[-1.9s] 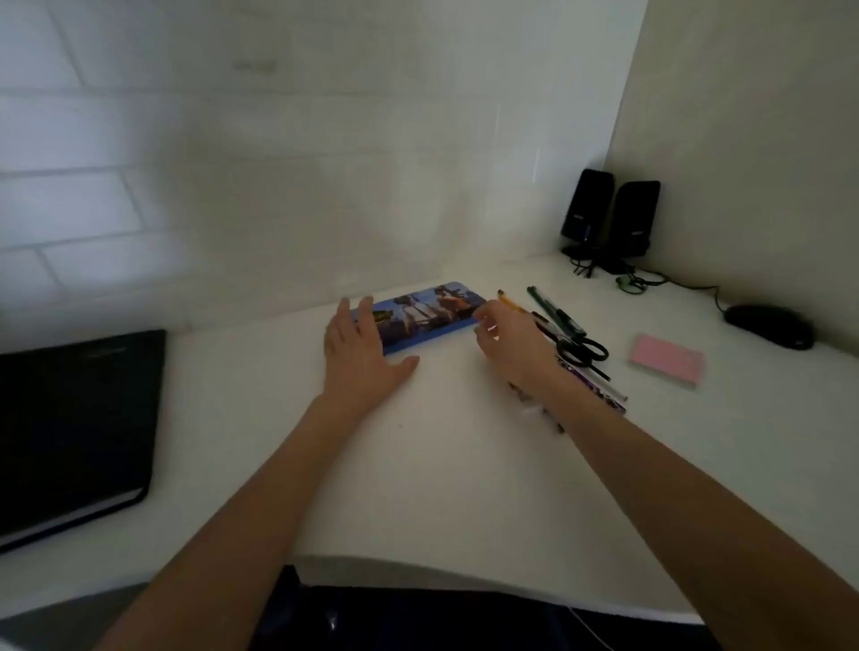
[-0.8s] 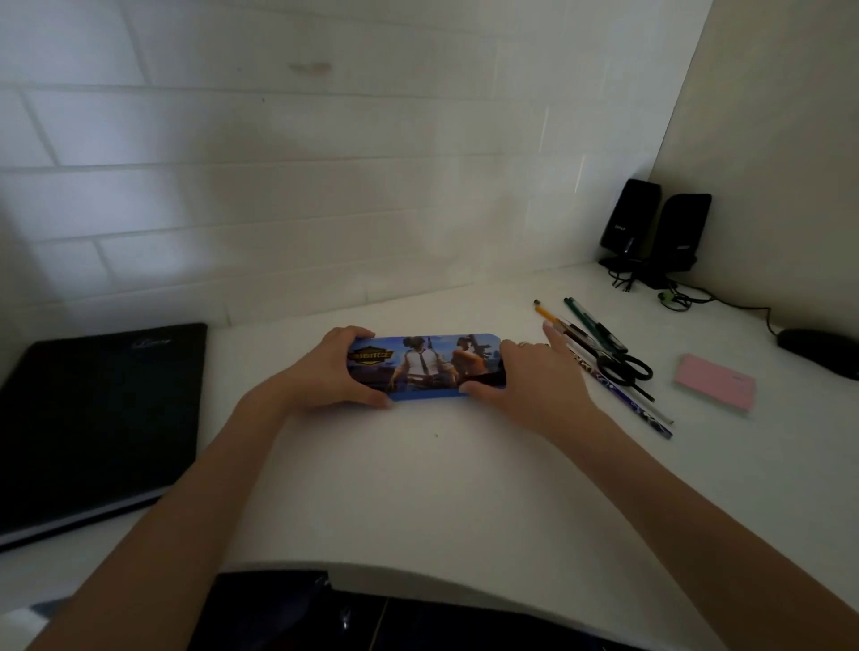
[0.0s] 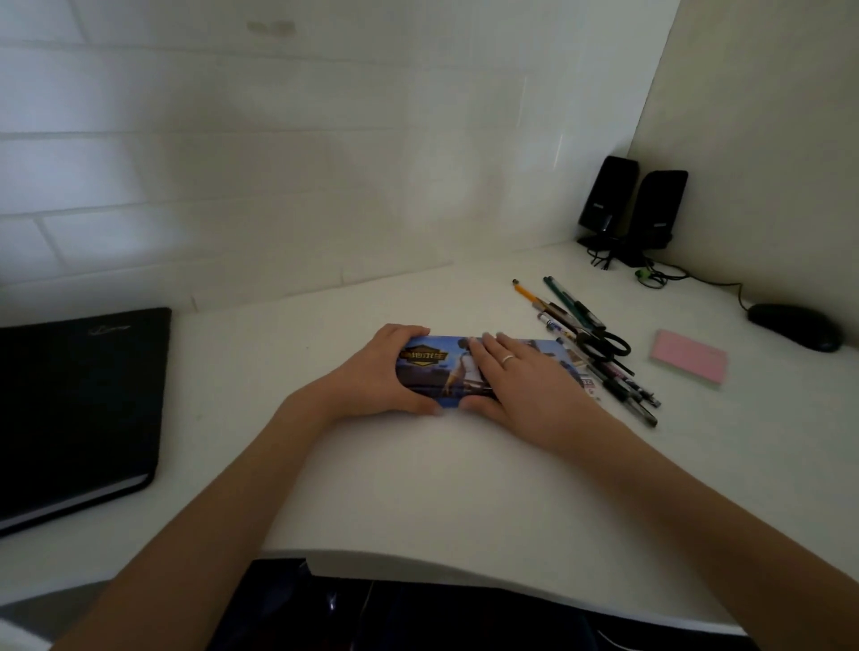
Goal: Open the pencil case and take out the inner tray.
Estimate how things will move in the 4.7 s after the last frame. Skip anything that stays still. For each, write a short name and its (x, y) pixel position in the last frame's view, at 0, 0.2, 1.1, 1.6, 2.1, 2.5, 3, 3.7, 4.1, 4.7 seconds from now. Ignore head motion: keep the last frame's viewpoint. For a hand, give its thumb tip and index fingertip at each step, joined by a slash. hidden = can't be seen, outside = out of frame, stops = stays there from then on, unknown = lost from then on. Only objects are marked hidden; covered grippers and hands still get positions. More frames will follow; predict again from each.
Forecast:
blue hinged pencil case: (463, 372) (461, 372) (458, 352) (455, 339) (439, 336) (440, 335) (443, 337) (436, 344) (449, 330) (467, 312)
blue inner tray: hidden hidden (458, 370) (461, 370) (445, 362) (445, 360) (447, 362) (455, 443) (455, 414) (457, 387)
left hand: (440, 408)/(429, 329) (439, 408)/(429, 329) (393, 310)/(404, 314) (378, 312)/(371, 320) (353, 314)/(347, 313) (356, 312)/(349, 312) (361, 316)/(352, 316) (352, 313)/(344, 313) (378, 321)/(362, 296) (408, 330)/(410, 330)
right hand: (459, 391)/(468, 328) (459, 392)/(469, 328) (487, 321)/(483, 292) (458, 406)/(449, 394) (437, 391)/(434, 388) (434, 386)/(435, 390) (431, 386)/(438, 386) (450, 485)/(450, 460) (445, 451)/(445, 452) (440, 417)/(441, 418)

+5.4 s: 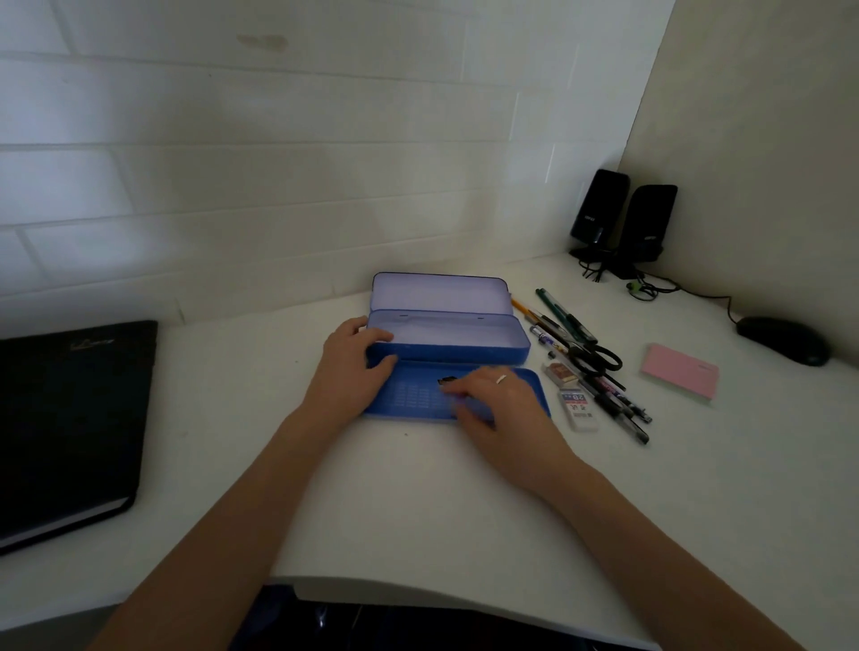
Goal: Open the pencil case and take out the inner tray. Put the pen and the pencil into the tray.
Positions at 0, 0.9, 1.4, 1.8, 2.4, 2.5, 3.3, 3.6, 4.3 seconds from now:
blue inner tray: (451, 392) (452, 394) (460, 401) (470, 409) (468, 420) (469, 421) (460, 408) stops
blue patterned pencil: (593, 377) (585, 371) (580, 368) (560, 329) (467, 400) (462, 398) (460, 387) (464, 386) (467, 388)
white pencil: hidden hidden hidden hidden (612, 380) (612, 380) hidden hidden (572, 359)
left hand: (390, 356)/(389, 334) (370, 352)/(360, 353) (394, 376)/(387, 367) (405, 385)/(394, 374) (406, 385)/(401, 377) (412, 381)/(412, 376) (409, 384)/(414, 374) stops
right hand: (455, 400)/(441, 388) (612, 378)/(602, 373) (608, 384)/(608, 384) (604, 341)/(595, 342) (499, 398)/(505, 398) (491, 395)/(502, 395) (561, 348)/(558, 347) (608, 381)/(625, 384) (616, 386)/(611, 366)

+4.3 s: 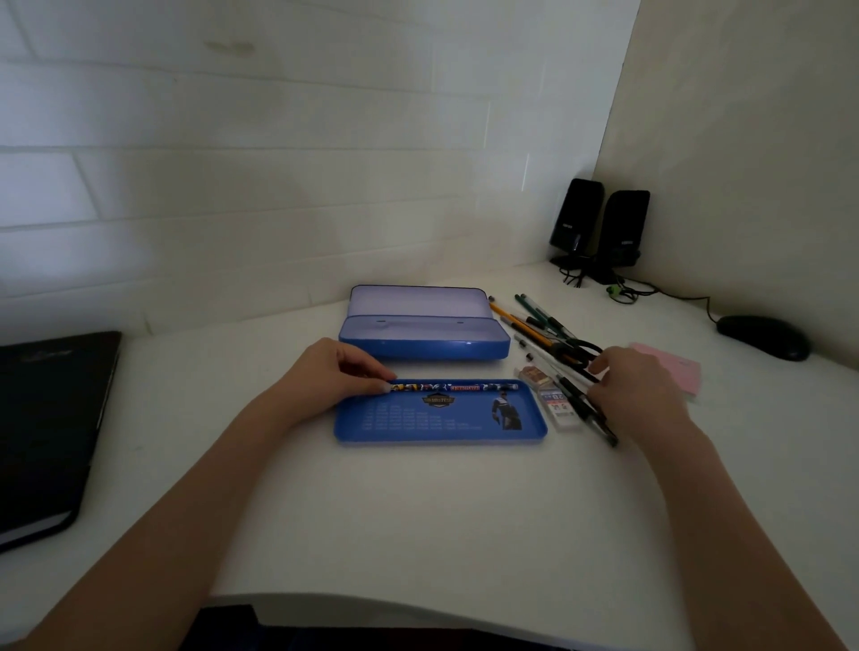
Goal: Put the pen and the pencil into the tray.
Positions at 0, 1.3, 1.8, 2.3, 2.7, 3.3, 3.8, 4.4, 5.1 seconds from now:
white pencil: (553, 358) (440, 391) (431, 392) stops
black pencil: (553, 349) (553, 349) (553, 349) (553, 349) (548, 347) (544, 308) (457, 392) (431, 399) (431, 397)
right hand: (599, 385)/(593, 365) (489, 385)/(491, 386) (471, 379)/(469, 374) (489, 374)/(489, 367) (571, 371)/(585, 366) (601, 334)/(593, 332) (521, 373)/(519, 375) (483, 385)/(499, 389) (554, 345)/(549, 342)

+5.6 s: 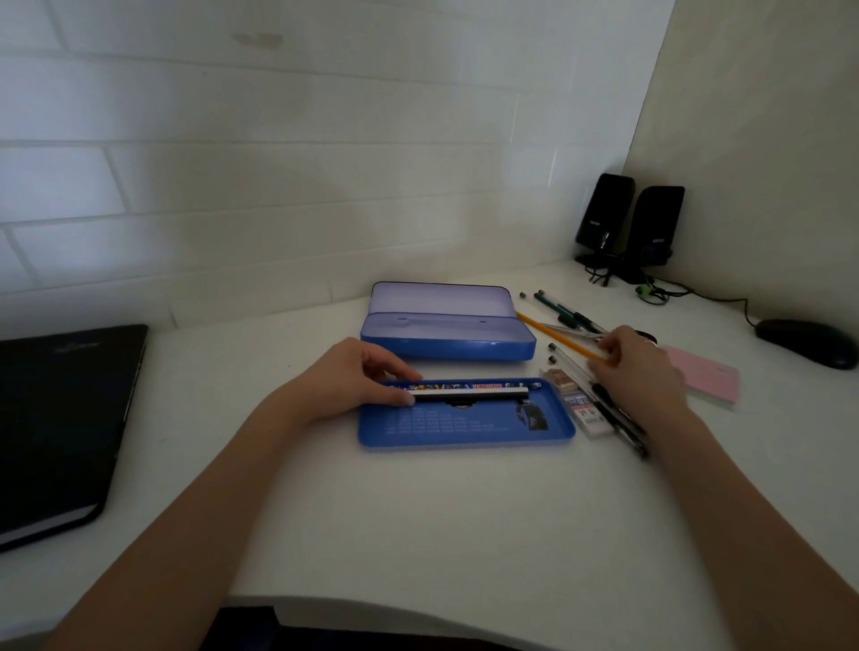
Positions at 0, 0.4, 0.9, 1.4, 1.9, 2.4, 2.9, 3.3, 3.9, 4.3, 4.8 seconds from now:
orange pencil: (566, 341) (571, 353) (571, 271) (472, 373) (460, 401) (454, 403) (445, 402) stops
green pencil: (564, 314) (564, 314) (564, 314) (564, 314) (564, 314) (564, 314) (564, 314) (562, 314) (557, 274) (461, 332) (433, 407)
left hand: (417, 403)/(422, 380) (418, 401)/(424, 379) (417, 401)/(425, 379) (414, 385)/(418, 380) (415, 394)/(421, 381) (416, 404)/(425, 379) (415, 393)/(421, 370) (398, 376)/(393, 379) (402, 375)/(389, 381) (396, 365)/(392, 371) (395, 392)/(404, 377)
right hand: (591, 358)/(596, 349) (604, 360)/(617, 378) (623, 316)/(622, 319) (537, 370)/(539, 372) (522, 388)/(529, 390) (503, 402)/(533, 399) (594, 308)/(589, 307) (600, 331)/(598, 333) (581, 313)/(590, 321) (524, 335)/(519, 334) (496, 394)/(496, 392)

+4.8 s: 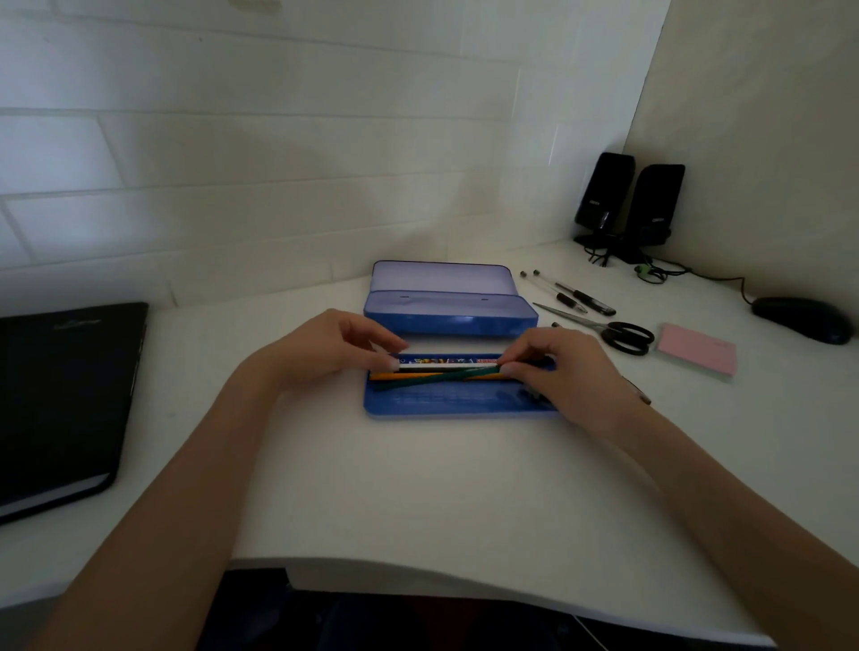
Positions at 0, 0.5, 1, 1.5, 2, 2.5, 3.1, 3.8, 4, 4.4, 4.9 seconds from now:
clear pen with black cap: (601, 365) (601, 365) hidden hidden hidden (599, 364) (555, 329) (457, 349) (459, 367) (458, 388) (447, 385)
left hand: (400, 366)/(408, 352) (401, 379)/(416, 352) (400, 378)/(412, 355) (402, 372)/(413, 356) (401, 379)/(412, 357) (398, 360)/(410, 356) (398, 315)/(410, 316) (415, 356)/(420, 340) (416, 384)/(422, 369) (427, 394)/(438, 376) (404, 384)/(419, 374)
right hand: (500, 368)/(500, 366) (487, 379)/(490, 376) (523, 376)/(527, 374) (512, 375)/(498, 358) (513, 371)/(497, 357) (599, 352)/(603, 345) (557, 335)/(551, 324) (509, 350)/(508, 342) (517, 371)/(513, 366) (498, 384)/(494, 381) (477, 382)/(473, 376)

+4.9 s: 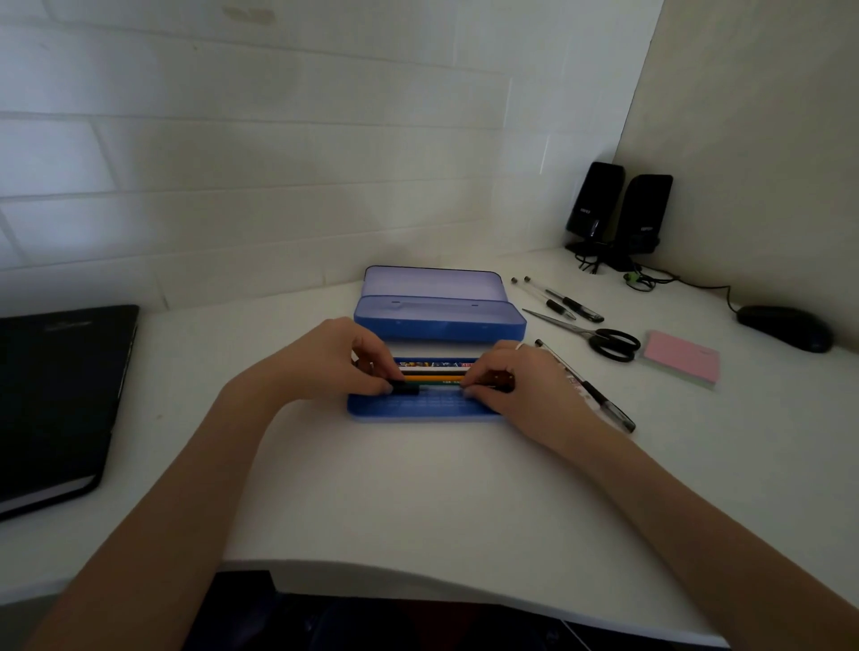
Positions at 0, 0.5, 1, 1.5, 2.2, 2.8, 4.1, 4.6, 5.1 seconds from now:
clear pen with black cap: (588, 387) (569, 370) (575, 367) (485, 352) (408, 314) (451, 326) (421, 392) stops
left hand: (392, 388)/(407, 379) (394, 384)/(406, 378) (391, 369)/(402, 367) (416, 350)/(432, 326) (411, 298)/(401, 302) (452, 322)/(434, 324) (388, 344)/(396, 340) (394, 334)/(404, 336) (397, 335)/(405, 342)
right hand: (464, 387)/(460, 381) (571, 356)/(564, 362) (582, 375)/(570, 361) (493, 361)/(466, 345) (474, 341)/(463, 301) (484, 329)/(492, 330) (466, 392)/(469, 388) (554, 292)/(562, 278) (563, 303)/(562, 295)

